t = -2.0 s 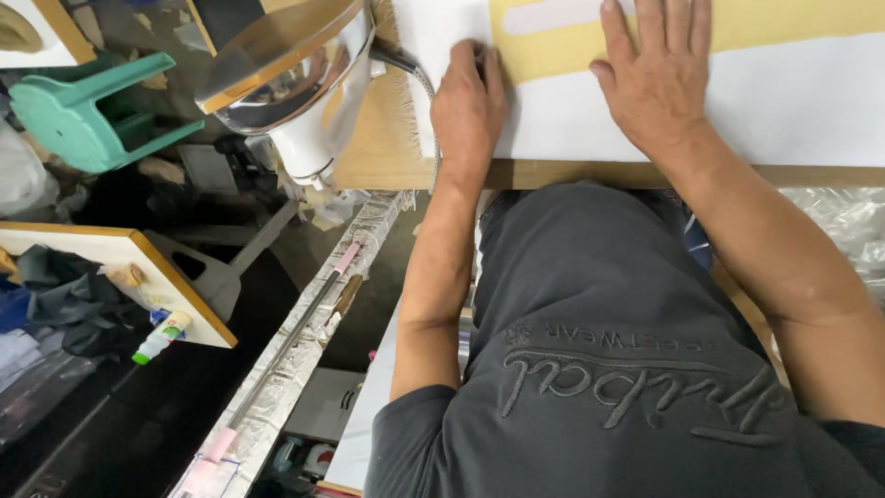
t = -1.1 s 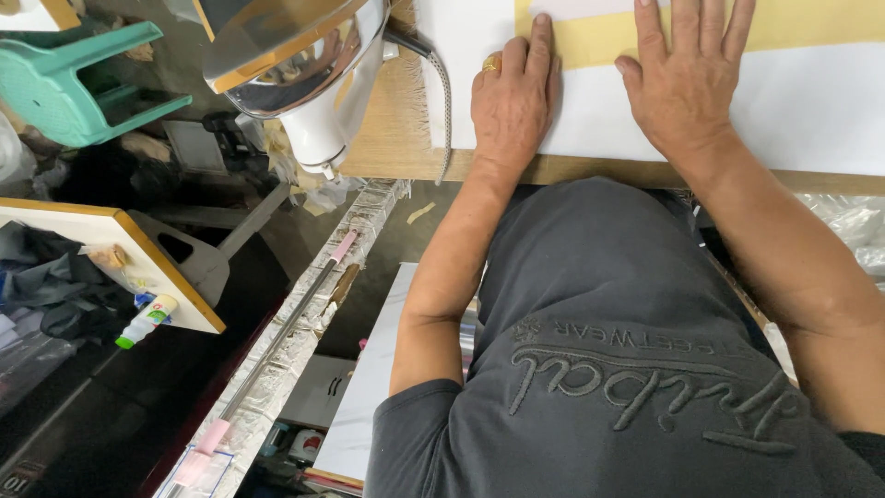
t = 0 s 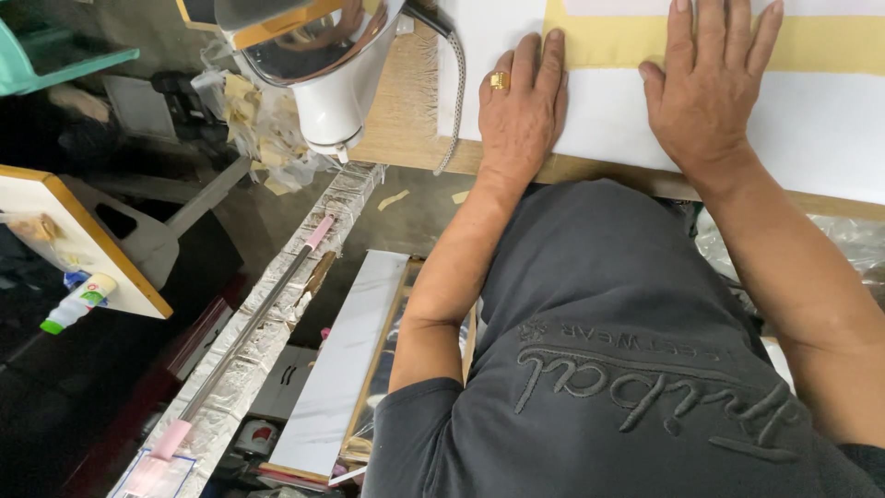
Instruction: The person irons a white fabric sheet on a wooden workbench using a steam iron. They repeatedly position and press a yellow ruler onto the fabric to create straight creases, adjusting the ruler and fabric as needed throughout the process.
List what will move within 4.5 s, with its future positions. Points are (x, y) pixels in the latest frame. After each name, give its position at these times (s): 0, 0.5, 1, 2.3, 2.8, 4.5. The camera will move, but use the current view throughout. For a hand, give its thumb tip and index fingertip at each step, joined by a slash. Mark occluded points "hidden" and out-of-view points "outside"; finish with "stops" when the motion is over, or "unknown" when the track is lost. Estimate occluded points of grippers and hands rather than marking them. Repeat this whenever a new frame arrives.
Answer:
chrome and white steam iron: (318, 47) (318, 47) (325, 33) (543, 0) outside outside
left hand: (560, 70)/(553, 32) (503, 86)/(481, 49) (401, 90)/(344, 67) (561, 66)/(495, 38) (590, 52)/(523, 17) (578, 45)/(518, 9)
right hand: (640, 55)/outside (646, 61)/outside (648, 73)/(689, 7) (644, 64)/outside (696, 61)/outside (788, 53)/outside

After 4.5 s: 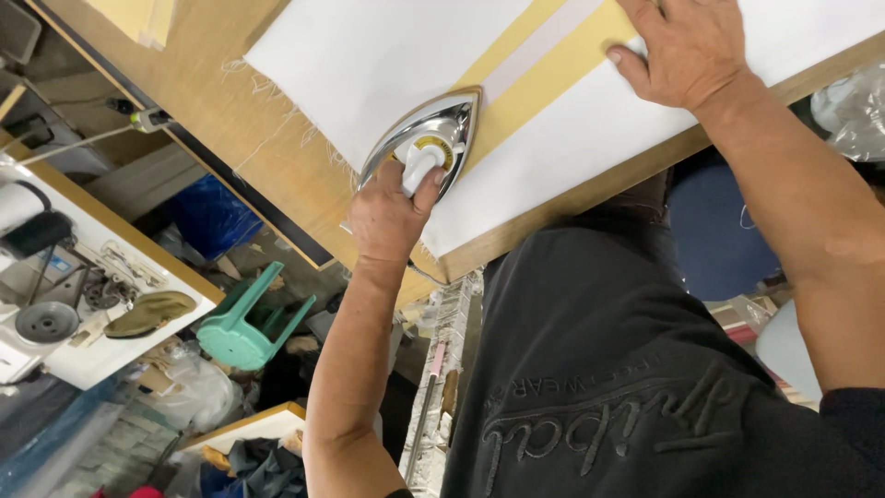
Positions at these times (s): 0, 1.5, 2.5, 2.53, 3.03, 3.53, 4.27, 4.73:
chrome and white steam iron: (422, 147) (414, 155) (377, 317) (377, 317) (377, 317) (377, 317) (414, 171) (417, 155)
left hand: (439, 177)/(401, 182) (442, 147)/(407, 152) outside outside unknown
right hand: (609, 48)/outside (608, 40)/outside (617, 31)/outside (617, 32)/outside (612, 32)/outside stops

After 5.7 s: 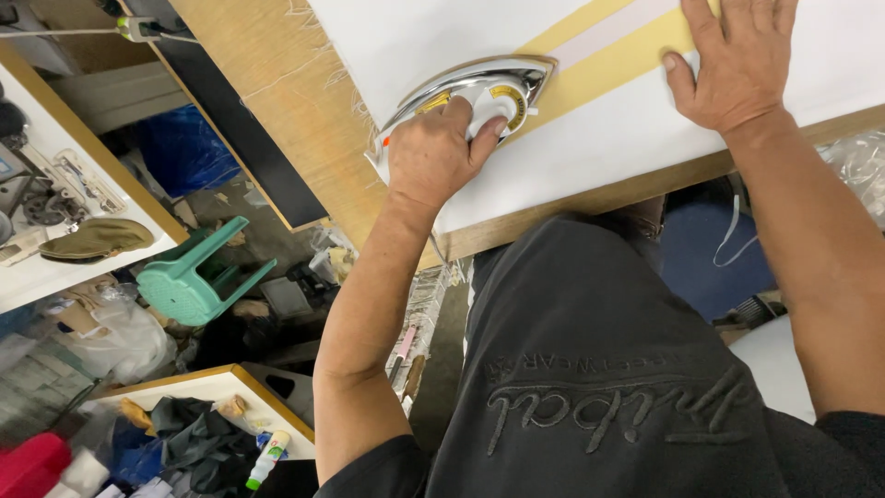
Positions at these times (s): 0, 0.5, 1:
chrome and white steam iron: (467, 108) (474, 107) (485, 97)

